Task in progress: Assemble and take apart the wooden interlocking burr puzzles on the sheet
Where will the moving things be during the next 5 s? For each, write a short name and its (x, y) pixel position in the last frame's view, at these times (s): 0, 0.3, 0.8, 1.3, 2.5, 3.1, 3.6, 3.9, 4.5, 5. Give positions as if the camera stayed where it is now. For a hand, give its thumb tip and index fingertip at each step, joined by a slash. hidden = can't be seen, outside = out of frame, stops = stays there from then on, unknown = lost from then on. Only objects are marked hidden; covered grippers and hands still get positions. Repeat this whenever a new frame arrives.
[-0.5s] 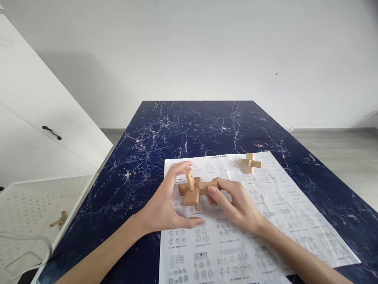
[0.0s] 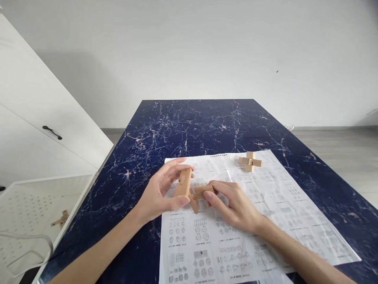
flat notched wooden slat: (184, 185) (163, 164) (161, 166) stops
flat wooden slat with oval slot: (194, 200) (193, 186) (192, 187) (192, 191) (190, 189) (167, 167) (172, 163) stops
flat notched wooden slat marked 3: (200, 191) (199, 185) (199, 185) (198, 185) (206, 179) (208, 174) (203, 173) (196, 179) (173, 162) (167, 165)
left hand: (191, 201)/(189, 162) (176, 169)/(158, 149) (198, 204)/(187, 160) (200, 206)/(197, 169) (197, 207)/(193, 167) (180, 172)/(166, 154) (179, 171)/(172, 157) (192, 187)/(191, 171) (165, 162)/(169, 166) (164, 161)/(162, 159)
right hand: (205, 193)/(211, 206) (207, 184)/(212, 201) (206, 184)/(212, 201) (208, 179)/(214, 199) (221, 166)/(228, 188) (218, 166)/(224, 188) (212, 170)/(214, 188) (207, 178)/(206, 196) (206, 178)/(205, 188) (205, 180)/(207, 191)

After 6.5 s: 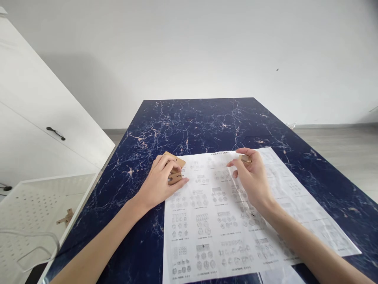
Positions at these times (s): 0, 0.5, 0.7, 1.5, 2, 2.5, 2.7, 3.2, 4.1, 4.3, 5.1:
flat notched wooden slat marked 3: (174, 178) (171, 179) (167, 174) (174, 173) (164, 173) stops
pale notched square wooden bar: (246, 159) (247, 159) (248, 159) (245, 160) (203, 186) (196, 187) (196, 187) (196, 192) (199, 203) (198, 201) (199, 195)
pale square wooden bar with wide notch: hidden hidden hidden hidden (206, 176) (195, 174) (196, 174) (202, 184) (207, 198) (206, 197) (205, 189)
pale square wooden bar marked 3: hidden hidden hidden hidden (198, 179) (189, 181) (188, 180) (190, 185) (193, 195) (193, 195) (190, 191)
left hand: (188, 180)/(181, 174) (182, 189)/(177, 161) (176, 184)/(169, 155) (182, 175)/(184, 169) (203, 201)/(197, 168) (203, 199)/(195, 171) (201, 197)/(195, 170) (206, 203)/(195, 177) (210, 227)/(207, 189) (209, 223)/(204, 187) (211, 214)/(201, 177)
right hand: (232, 159)/(237, 153) (235, 160)/(238, 153) (236, 159)/(240, 153) (233, 159)/(237, 155) (226, 181)/(226, 194) (216, 178)/(213, 176) (206, 184)/(204, 178) (206, 191)/(216, 200) (203, 212)/(207, 220) (200, 211)/(208, 216) (205, 196)/(208, 200)

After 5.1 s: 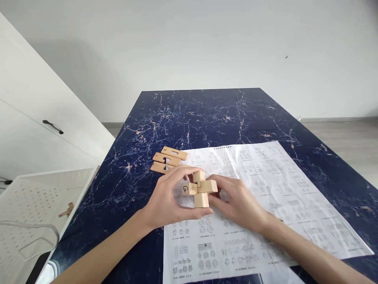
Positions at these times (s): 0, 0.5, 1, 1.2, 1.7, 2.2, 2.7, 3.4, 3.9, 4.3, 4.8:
pale notched square wooden bar: (200, 192) (200, 193) (200, 192) (199, 191) (199, 195) (200, 196) (201, 199) (202, 190) (194, 187) (192, 198) hidden
pale square wooden bar with wide notch: (207, 186) (207, 187) (207, 185) (205, 185) (206, 188) (206, 189) (205, 186) (204, 175) (200, 175) (177, 153) (202, 173)
pale square wooden bar marked 3: (190, 189) (190, 189) (189, 189) (188, 188) (187, 191) (188, 191) (187, 186) (186, 175) (178, 167) (171, 162) (195, 179)
left hand: (213, 214)/(203, 174) (214, 214)/(199, 177) (215, 209)/(197, 177) (214, 206)/(197, 177) (216, 214)/(197, 180) (217, 216)/(201, 181) (218, 220)/(205, 185) (200, 173)/(208, 182) (191, 165)/(199, 174) (170, 151)/(177, 171) (196, 175)/(201, 165)
right hand: (207, 193)/(210, 198) (208, 192)/(217, 202) (207, 193)/(213, 202) (207, 194)/(210, 202) (206, 195)/(210, 204) (207, 193)/(211, 203) (203, 194)/(213, 205) (197, 197)/(201, 172) (199, 195)/(199, 193) (200, 199)/(197, 195) (208, 182)/(207, 175)

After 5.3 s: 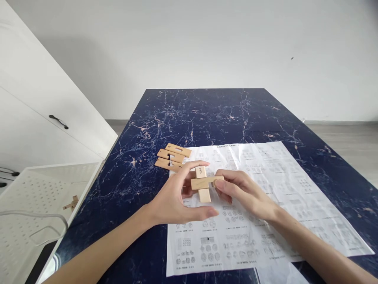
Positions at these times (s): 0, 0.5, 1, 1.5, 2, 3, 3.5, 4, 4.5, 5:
pale square wooden bar with wide notch: (207, 182) (208, 183) (208, 196) (204, 210) (208, 162) (203, 176) (205, 176) (199, 187) hidden hidden
pale square wooden bar marked 3: (203, 185) (203, 184) (203, 182) (199, 185) (195, 172) (204, 196) (204, 195) (204, 196) (199, 192) (185, 190)
left hand: (219, 210)/(210, 168) (215, 202)/(211, 167) (218, 209)/(212, 175) (204, 190)/(208, 171) (209, 184)/(195, 161) (214, 214)/(210, 185) (200, 206)/(216, 179) (207, 203)/(209, 173) (201, 194)/(203, 194) (191, 185)/(191, 180)
right hand: (213, 181)/(226, 198) (212, 184)/(228, 197) (207, 205)/(233, 211) (208, 219)/(229, 227) (215, 169)/(222, 181) (208, 180)/(206, 172) (214, 180)/(204, 171) (221, 189)/(202, 178) (218, 172)/(213, 171) (218, 173)/(212, 173)

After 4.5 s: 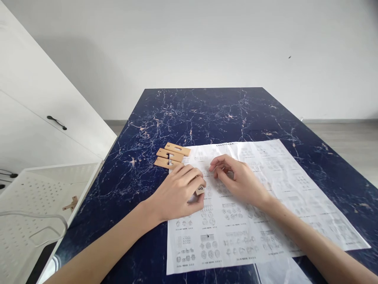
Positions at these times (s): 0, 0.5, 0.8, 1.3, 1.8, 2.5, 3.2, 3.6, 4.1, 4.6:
flat wooden slat with oval slot: (178, 149) (178, 149) (178, 149) (179, 149) (177, 148) (174, 146) (171, 144) (171, 144) (172, 143) (169, 142)
flat notched wooden slat marked 3: (165, 164) (165, 164) (165, 164) (165, 164) (175, 164) (173, 161) (170, 158) (170, 158) (169, 158) (168, 154)
pale square wooden bar marked 3: (198, 190) (184, 188) (178, 186) stops
left hand: (200, 192)/(203, 192) (190, 183)/(191, 178) (186, 166)/(184, 162) (175, 149)/(175, 143) (178, 154)/(173, 147) (178, 159)/(171, 146) (177, 162)/(168, 144) (178, 163)/(170, 143) (179, 160)/(172, 150) (175, 151)/(171, 148)

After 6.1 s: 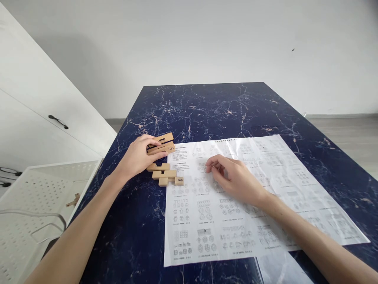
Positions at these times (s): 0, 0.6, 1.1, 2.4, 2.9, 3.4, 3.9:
flat notched wooden slat: (161, 147) (159, 146) (184, 158) (215, 154) (209, 161) stops
flat wooden slat with oval slot: (162, 139) (162, 141) (188, 149) (187, 147) (186, 146) (186, 146) (188, 149)
flat notched wooden slat marked 3: (162, 149) (159, 149) (182, 163) (212, 182) (212, 182) (208, 180) (212, 182)
left hand: (169, 152)/(161, 147) (167, 149)/(161, 147) (187, 163)/(183, 156) (182, 148)/(181, 138) (181, 145)/(181, 145) (180, 144)/(182, 143) (181, 144)/(183, 144)
right hand: (214, 170)/(208, 172) (214, 170)/(208, 171) (206, 170)/(202, 157) (221, 148)/(231, 164) (218, 156)/(218, 160) (205, 172)/(210, 173) (219, 155)/(219, 163)

